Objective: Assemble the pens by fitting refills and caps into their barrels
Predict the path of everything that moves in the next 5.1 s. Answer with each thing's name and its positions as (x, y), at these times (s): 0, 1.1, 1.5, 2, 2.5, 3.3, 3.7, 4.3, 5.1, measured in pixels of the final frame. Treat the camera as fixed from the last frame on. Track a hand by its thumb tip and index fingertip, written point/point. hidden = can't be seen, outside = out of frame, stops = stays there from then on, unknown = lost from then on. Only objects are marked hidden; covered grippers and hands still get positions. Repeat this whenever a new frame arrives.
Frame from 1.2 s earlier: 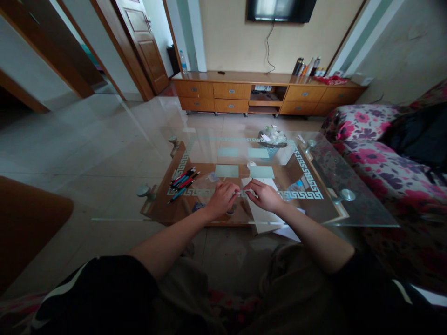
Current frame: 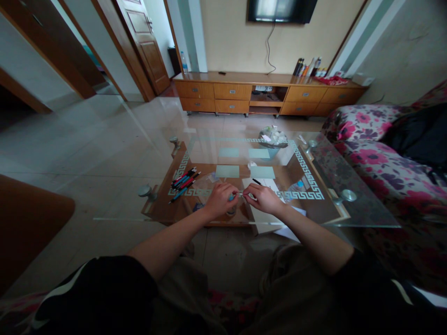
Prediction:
blue pen barrel: (233, 196) (233, 197) (227, 194) (221, 191) (230, 185) (242, 191) (241, 193) (241, 193) (235, 190)
left hand: (238, 196)/(238, 195) (240, 197)/(239, 198) (227, 184)/(229, 185) (224, 193)/(218, 196) (232, 184)/(231, 188) (242, 198)/(242, 192) (242, 198)/(243, 193) (242, 197)/(243, 192) (240, 195)/(235, 190)
right hand: (246, 197)/(245, 196) (245, 198)/(243, 196) (248, 195)/(241, 193) (248, 196)/(243, 195) (247, 193)/(244, 193) (247, 188)/(246, 187) (246, 188)/(245, 187) (245, 189)/(243, 189) (268, 181)/(260, 177)

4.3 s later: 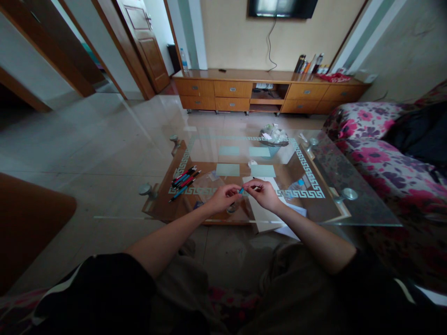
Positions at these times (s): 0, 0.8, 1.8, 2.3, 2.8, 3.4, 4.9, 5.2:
blue pen barrel: (241, 192) (235, 189) (230, 183) stops
left hand: (242, 196)/(243, 191) (240, 193)/(236, 188) (233, 184)/(229, 176) (234, 185)/(230, 176) stops
right hand: (246, 188)/(243, 187) (268, 180)/(260, 175) (271, 185)/(270, 184) (267, 189)/(270, 190) (268, 188)/(270, 190) (268, 189)/(271, 190) (268, 189)/(270, 188) (266, 188)/(268, 188)

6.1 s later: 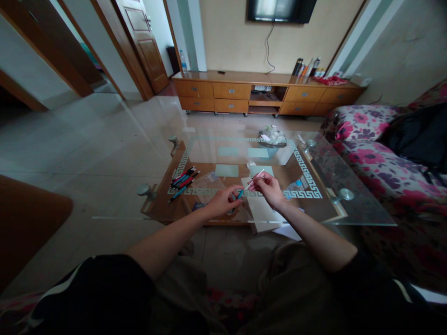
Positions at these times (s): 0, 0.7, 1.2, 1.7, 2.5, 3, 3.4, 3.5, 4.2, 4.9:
blue pen barrel: (240, 195) (240, 195) (240, 194) (236, 191) (239, 197) (237, 207) (235, 208) (232, 208) (228, 203) (228, 203)
thin pen refill: (254, 181) (250, 183) (248, 184) (247, 185) (246, 191) (245, 195) (245, 195) (244, 194) (240, 188) (239, 189)
left hand: (242, 202)/(244, 189) (242, 201)/(245, 189) (241, 200)/(245, 187) (237, 193)/(244, 186) (241, 199)/(244, 195) (245, 202)/(245, 202) (246, 202)/(242, 200) (245, 200)/(242, 199) (239, 192)/(236, 195) (239, 192)/(236, 195)
right hand: (254, 179)/(256, 179) (252, 179)/(252, 181) (248, 184)/(250, 183) (247, 186)/(247, 187) (246, 192)/(245, 193) (245, 193)/(245, 197) (244, 194)/(247, 198) (243, 193)/(246, 197) (271, 181)/(267, 180) (271, 187)/(268, 184)

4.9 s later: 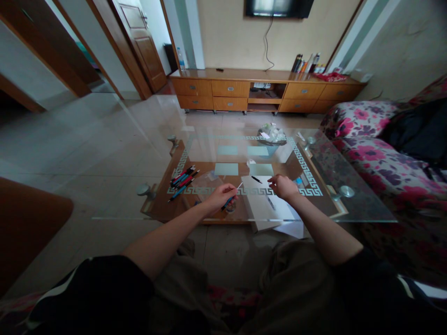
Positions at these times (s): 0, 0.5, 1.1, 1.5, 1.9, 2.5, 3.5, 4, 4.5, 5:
blue pen barrel: (228, 202) (228, 202) hidden hidden hidden hidden hidden (226, 190) stops
black pen grip section: (256, 180) (256, 180) (256, 180) (256, 180) (256, 180) (256, 180) (255, 180) (250, 176) (247, 183) (246, 184)
thin pen refill: (239, 187) (241, 188) (243, 191) (243, 192) (244, 194) (244, 194) hidden hidden hidden hidden
left hand: (239, 190)/(236, 193) (240, 192)/(237, 194) (242, 195)/(238, 196) (243, 196)/(238, 197) (244, 198)/(240, 199) (243, 198)/(239, 199) (239, 192)/(236, 194) (234, 190)/(232, 192) stops
right hand: (271, 185)/(269, 182) (261, 182)/(261, 182) (251, 186)/(250, 183) (248, 190)/(248, 187) (246, 195)/(245, 191) (247, 197)/(245, 192) (262, 183)/(262, 183) (256, 179)/(257, 179) (253, 181)/(252, 180) (253, 181)/(251, 180)

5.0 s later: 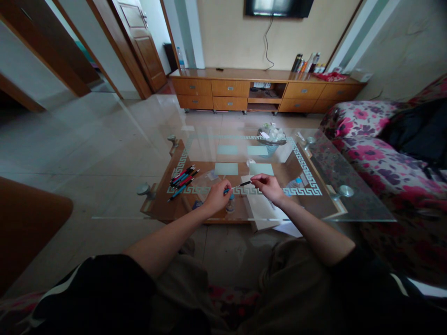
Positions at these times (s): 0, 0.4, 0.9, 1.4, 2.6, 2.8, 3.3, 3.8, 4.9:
blue pen barrel: (226, 191) (226, 191) (228, 192) (230, 192) (231, 193) (232, 195) (232, 194) (236, 186) (234, 182)
black pen grip section: (246, 183) (245, 184) (243, 186) (241, 188) (240, 191) (242, 194) (240, 194) (247, 183) (245, 181)
left hand: (231, 190)/(231, 191) (232, 191)/(232, 192) (233, 191)/(233, 192) (232, 193)/(236, 190) (237, 195)/(238, 193) (238, 197)/(238, 195) (236, 196)/(237, 193) (231, 189)/(234, 188) (230, 179)/(229, 180)
right hand: (252, 181)/(251, 180) (252, 181)/(251, 180) (249, 184)/(248, 183) (248, 187)/(247, 186) (246, 190)/(246, 194) (245, 188)/(248, 200) (245, 190)/(248, 198) (251, 181)/(252, 185) (250, 181)/(250, 181)

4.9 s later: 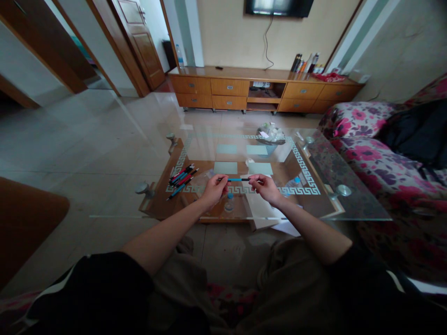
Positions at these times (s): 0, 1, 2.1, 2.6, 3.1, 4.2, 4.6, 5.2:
blue pen barrel: (234, 181) (234, 181) (240, 186) (271, 172) (296, 180) (299, 180) stops
black pen grip section: (245, 180) (246, 181) (242, 174) (268, 161) (291, 172) stops
left hand: (229, 177)/(228, 179) (231, 178)/(229, 180) (244, 198)/(243, 200) (236, 193)/(236, 194) (232, 194)/(232, 195) (204, 180)/(206, 178) (191, 183)/(189, 177) (191, 183)/(192, 179)
right hand: (249, 180)/(249, 180) (251, 179)/(250, 185) (240, 192)/(241, 192) (271, 175)/(271, 176) (298, 182)/(298, 182) (298, 178)/(299, 176) (280, 181)/(278, 177) (270, 183)/(266, 180)

